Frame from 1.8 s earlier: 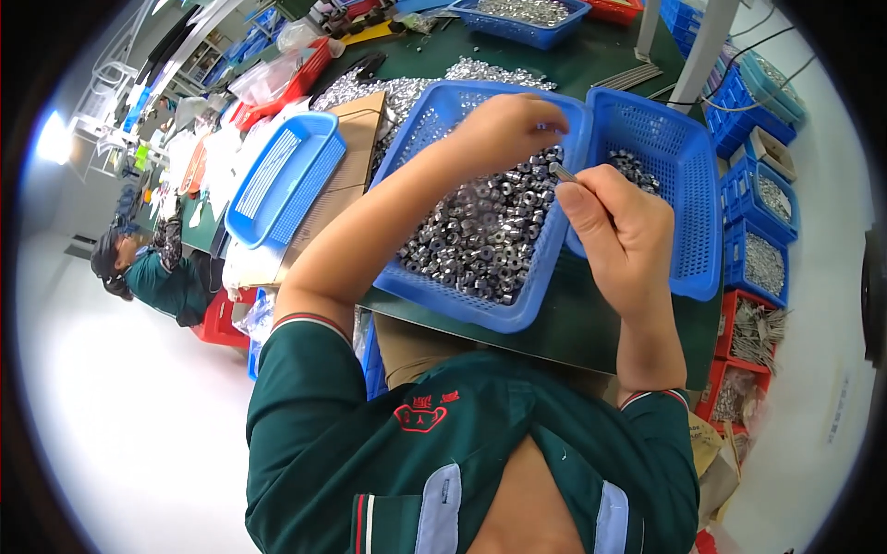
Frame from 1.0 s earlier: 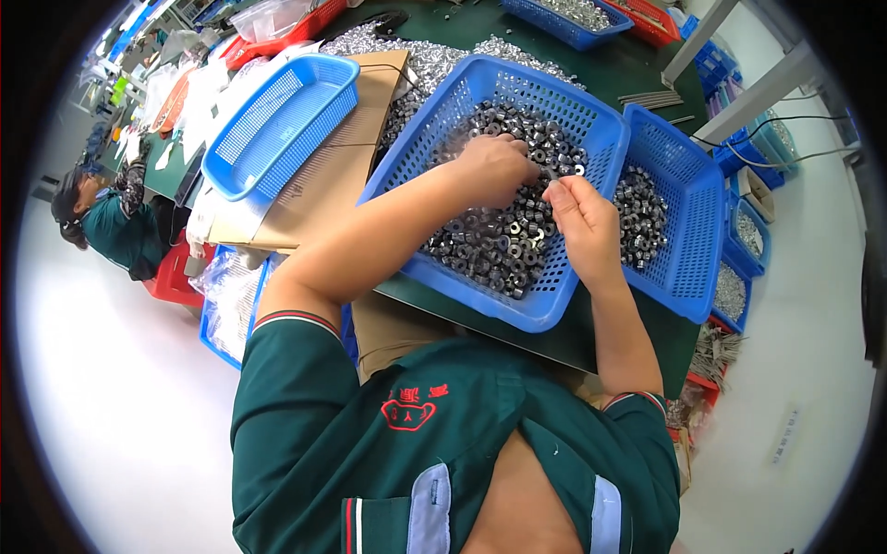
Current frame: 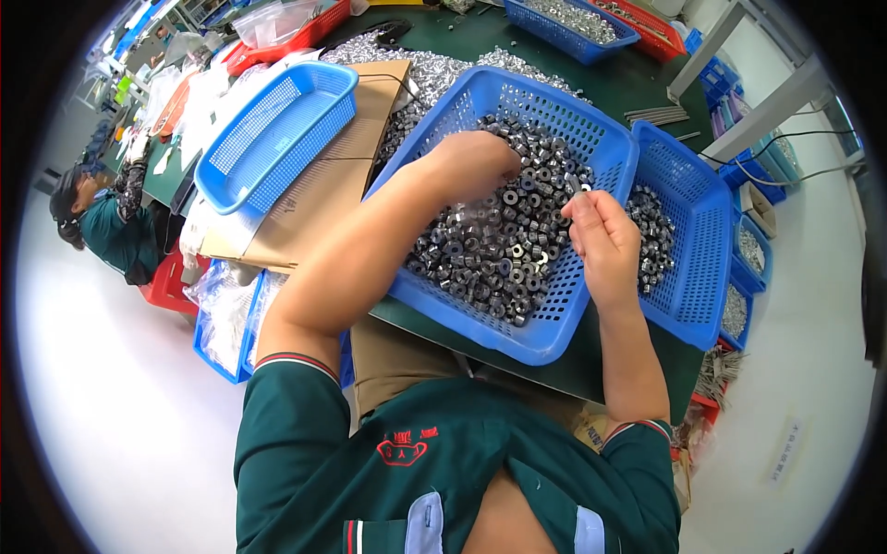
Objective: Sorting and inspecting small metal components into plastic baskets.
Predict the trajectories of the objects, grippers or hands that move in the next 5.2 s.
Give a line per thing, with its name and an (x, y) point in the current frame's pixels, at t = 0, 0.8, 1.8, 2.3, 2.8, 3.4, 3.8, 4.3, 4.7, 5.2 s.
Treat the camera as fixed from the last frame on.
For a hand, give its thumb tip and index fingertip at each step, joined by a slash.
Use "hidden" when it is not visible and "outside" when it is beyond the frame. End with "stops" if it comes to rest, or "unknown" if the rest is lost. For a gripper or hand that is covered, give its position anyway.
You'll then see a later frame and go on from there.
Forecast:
small metal gauge pin: (560, 200) (566, 194) (561, 199) (570, 191) (562, 190) (550, 200) (532, 213) (544, 205) (569, 189) (574, 188)
handful of metal nuts: hidden (550, 160) (556, 190) hidden hidden (533, 183) (525, 206) (536, 199) (539, 161) hidden
left hand: (499, 176)/(508, 172) (547, 171)/(559, 151) (555, 194)/(546, 187) (503, 194)/(512, 183) (499, 201)/(509, 187) (539, 211)/(544, 183) (527, 228)/(531, 198) (534, 218)/(538, 192) (550, 175)/(546, 158) (508, 193)/(519, 188)

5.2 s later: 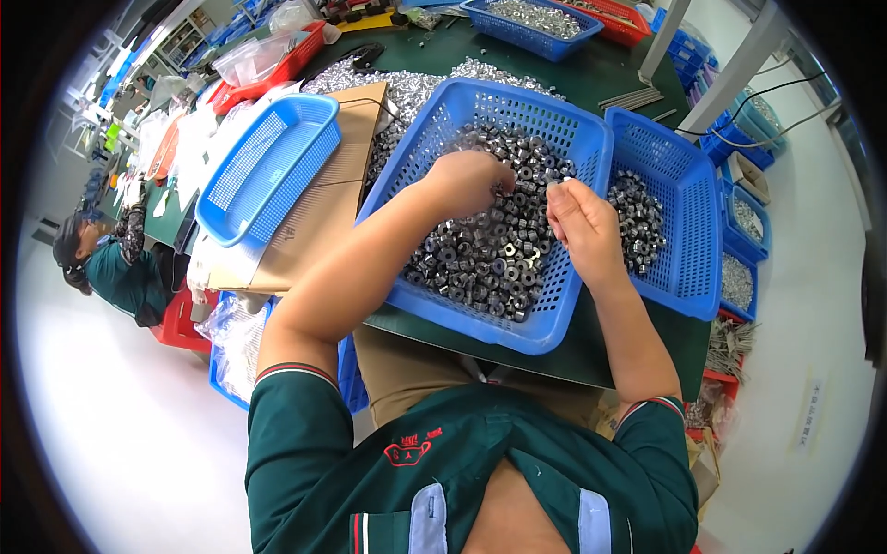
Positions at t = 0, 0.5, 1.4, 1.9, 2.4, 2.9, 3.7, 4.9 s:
small metal gauge pin: (553, 181) (548, 183) (566, 173) (558, 179) (544, 192) (547, 186) (576, 171) (549, 194)
left hand: (495, 197)/(505, 190) (515, 170)/(507, 171) (533, 199)/(531, 193) (544, 164)/(562, 180) (546, 171)/(551, 194) (548, 172)/(551, 187) (537, 213)/(537, 207) (550, 177)/(559, 189)
right hand: (551, 188)/(552, 219) (546, 191)/(549, 219) (564, 182)/(560, 212) (558, 187)/(556, 220) (543, 201)/(553, 219) (545, 194)/(548, 222) (579, 179)/(567, 204) (548, 196)/(551, 219)

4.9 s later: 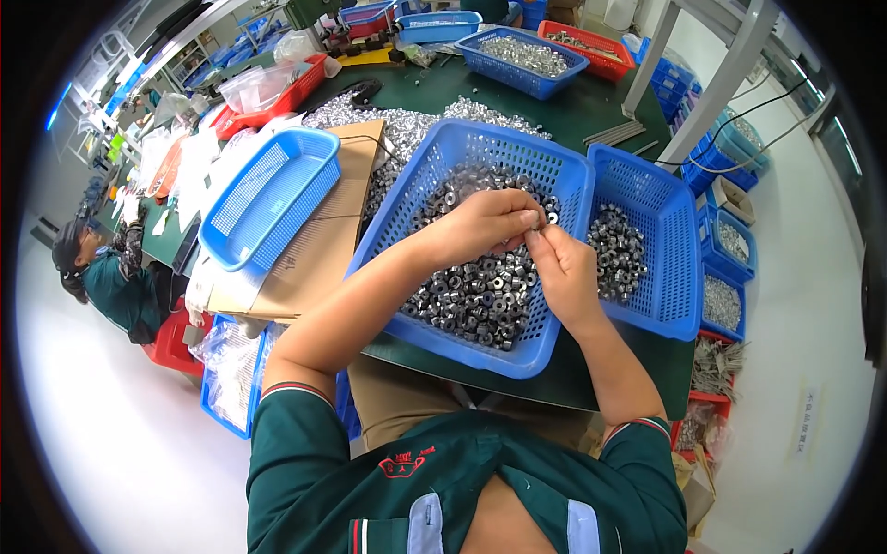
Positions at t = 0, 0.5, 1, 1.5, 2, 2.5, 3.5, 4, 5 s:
small metal gauge pin: (534, 230) (546, 223) (534, 225) (528, 228) (466, 301) (477, 287) (500, 258) (498, 249) (483, 309)
handful of metal nuts: hidden hidden hidden hidden hidden hidden hidden (484, 249) (466, 298)
left hand: (535, 214)/(543, 225) (538, 210)/(545, 219) (531, 211)/(537, 223) (526, 213)/(529, 227) (606, 213)/(601, 218) (599, 285)/(609, 289) (437, 284)/(454, 269) (480, 263)/(493, 240) (464, 309)/(476, 282)
right hand: (533, 232)/(535, 253) (546, 230)/(540, 248) (535, 233)/(544, 254) (526, 237)/(540, 250) (471, 311)/(493, 312) (474, 307)/(465, 279) (505, 262)/(522, 280) (505, 260)/(504, 255) (492, 306)/(490, 328)

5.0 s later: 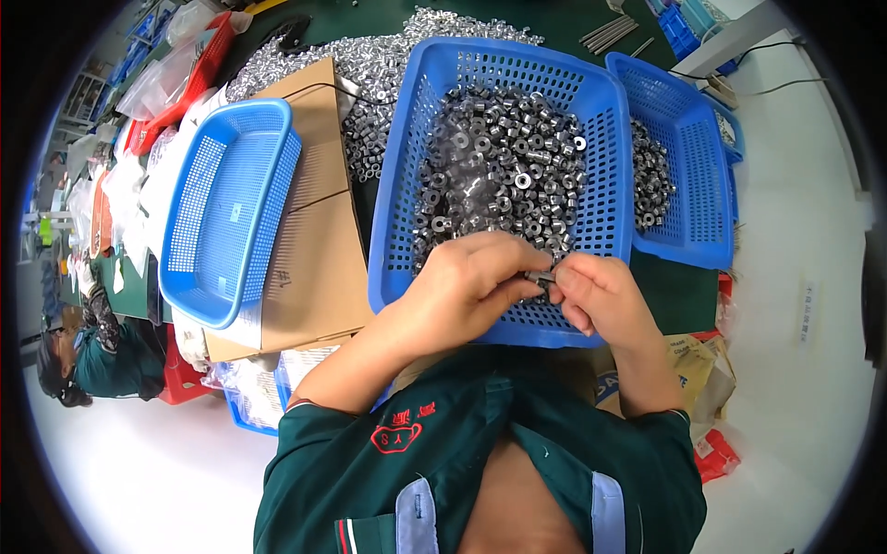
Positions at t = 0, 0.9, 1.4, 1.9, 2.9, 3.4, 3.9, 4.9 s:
small metal gauge pin: (543, 277) (547, 247) (576, 228) (568, 236) (567, 237) (564, 238) (563, 240) (569, 235)
handful of metal nuts: (531, 277) (547, 229) (555, 203) (563, 227) (556, 223) (553, 220) (567, 235) (519, 202)
left hand: (530, 288)/(541, 257) (477, 172)/(470, 162) (552, 194)/(563, 191) (564, 221)/(560, 219) (505, 257)/(508, 240) (552, 211)/(542, 216) (568, 232)/(559, 226) (520, 196)/(515, 192)
right hand: (556, 274)/(554, 296) (562, 250)/(551, 265) (586, 233)/(577, 237) (574, 243)/(579, 247) (577, 242)/(574, 251) (573, 246)/(571, 252) (563, 249)/(574, 253) (577, 242)/(574, 253)

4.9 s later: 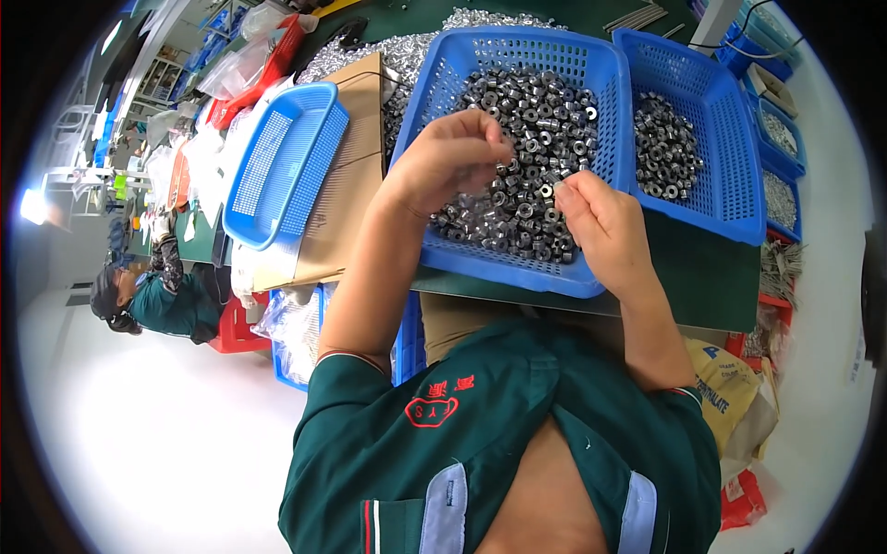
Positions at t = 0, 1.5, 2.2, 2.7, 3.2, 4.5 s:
small metal gauge pin: (557, 183) (542, 194) (546, 181) stops
handful of metal nuts: (504, 151) (539, 185) (505, 180) hidden hidden (546, 178)
left hand: (503, 145)/(500, 142) (536, 167)/(534, 178) (519, 144)/(520, 160) (500, 176)/(503, 162) (507, 174)/(505, 168) (541, 173)/(541, 171)
right hand: (563, 188)/(566, 203) (546, 199)/(563, 210) stops

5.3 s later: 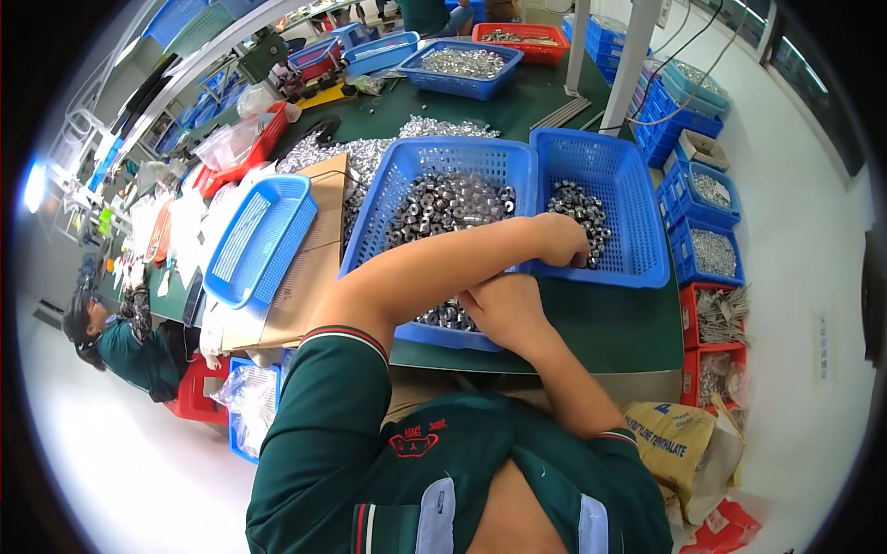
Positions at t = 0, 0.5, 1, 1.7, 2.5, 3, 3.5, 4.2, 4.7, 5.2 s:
small metal gauge pin: (458, 273) (453, 279) (460, 279) (473, 266) (475, 263) (472, 262) (475, 263) (470, 272) (476, 259) (475, 262)
handful of metal nuts: hidden hidden hidden (469, 261) (442, 248) (453, 251) (466, 254) (466, 270) (430, 233) hidden
left hand: (563, 263)/(575, 265) (450, 222)/(461, 207) (442, 263)/(447, 251) (461, 256)/(469, 254) (444, 228)/(453, 236) (456, 289)/(462, 283) (456, 253)/(469, 246) (462, 257)/(467, 259) (431, 216)/(442, 217) (438, 291)/(436, 276)
right hand: (457, 294)/(462, 284) (458, 283)/(480, 292) (464, 283)/(477, 288) (474, 272)/(487, 280) (476, 270)/(486, 270) (474, 269)/(485, 271) (476, 271)/(487, 275) (472, 278)/(482, 280) (477, 268)/(487, 272) (475, 271)/(487, 273)

